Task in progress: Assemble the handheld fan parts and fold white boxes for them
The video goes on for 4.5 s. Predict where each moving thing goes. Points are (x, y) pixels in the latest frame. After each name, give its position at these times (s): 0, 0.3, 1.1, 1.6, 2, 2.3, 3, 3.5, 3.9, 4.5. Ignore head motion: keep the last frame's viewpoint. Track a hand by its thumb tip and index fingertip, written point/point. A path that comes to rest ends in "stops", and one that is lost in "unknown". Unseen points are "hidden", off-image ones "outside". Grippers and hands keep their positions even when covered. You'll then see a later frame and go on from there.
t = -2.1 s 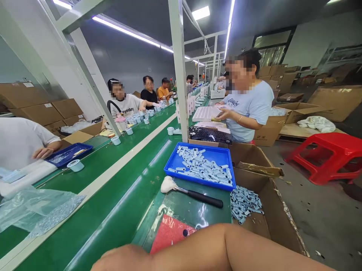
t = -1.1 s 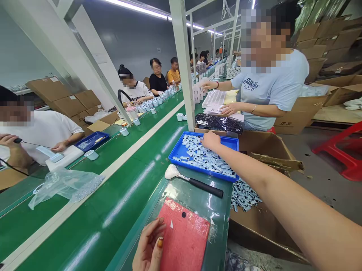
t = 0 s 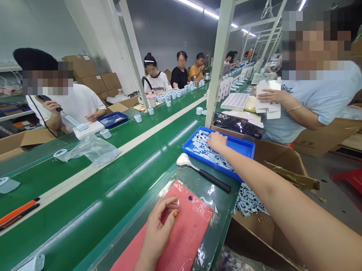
light blue handheld fan body: (31, 265) (31, 265) (31, 265) (31, 265) (31, 265) (31, 265) (53, 262) (147, 261) (144, 270) outside
small light blue handle cover with black button: (209, 136) (190, 154) (186, 165) (183, 169) (187, 163) (173, 227) (173, 227) (154, 250) (152, 258) (162, 266)
left hand: (175, 209)/(177, 201) (178, 211)/(179, 202) (178, 211)/(179, 203) (176, 208)/(174, 194) (157, 200)/(158, 191) (127, 210)/(127, 197) (55, 270)/(46, 267) (157, 263)/(150, 254) (153, 259)/(154, 257) outside/(165, 268)
right hand: (208, 140)/(208, 138) (192, 158)/(187, 157) (189, 166)/(185, 164) (185, 174)/(183, 171) (186, 169)/(187, 164) (183, 217)/(177, 227) (179, 223)/(178, 225) (163, 244)/(160, 243) (158, 250)/(159, 254) (167, 268)/(154, 263)

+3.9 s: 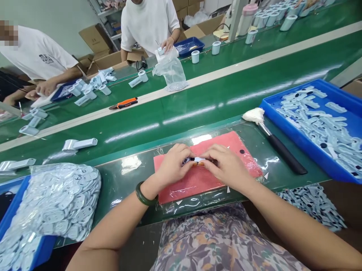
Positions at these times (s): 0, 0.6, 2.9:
light blue handheld fan body: (191, 161) (199, 170) (196, 95)
light blue handheld fan body: (79, 144) (79, 144) (201, 156)
small light blue handle cover with black button: (199, 159) (202, 167) (199, 97)
left hand: (196, 161)/(196, 161) (195, 174)/(201, 170) (194, 160)/(191, 154)
right hand: (201, 159)/(199, 162) (201, 172)/(193, 164) (215, 148)/(211, 150)

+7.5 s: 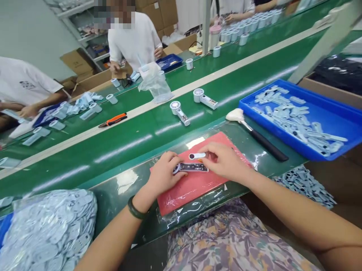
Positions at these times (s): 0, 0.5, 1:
light blue handheld fan body: (187, 167) (184, 168) (187, 177)
small light blue handle cover with black button: (197, 156) (189, 167) (191, 175)
left hand: (183, 172)/(182, 163) (185, 167)/(188, 167) (187, 182)/(191, 176)
right hand: (201, 158)/(198, 157) (191, 165)/(192, 166) (193, 180)/(185, 172)

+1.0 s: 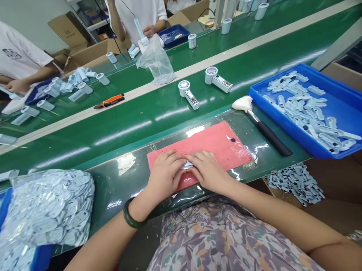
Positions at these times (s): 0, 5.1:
light blue handheld fan body: (184, 165) (192, 96)
small light blue handle cover with black button: (188, 163) (196, 98)

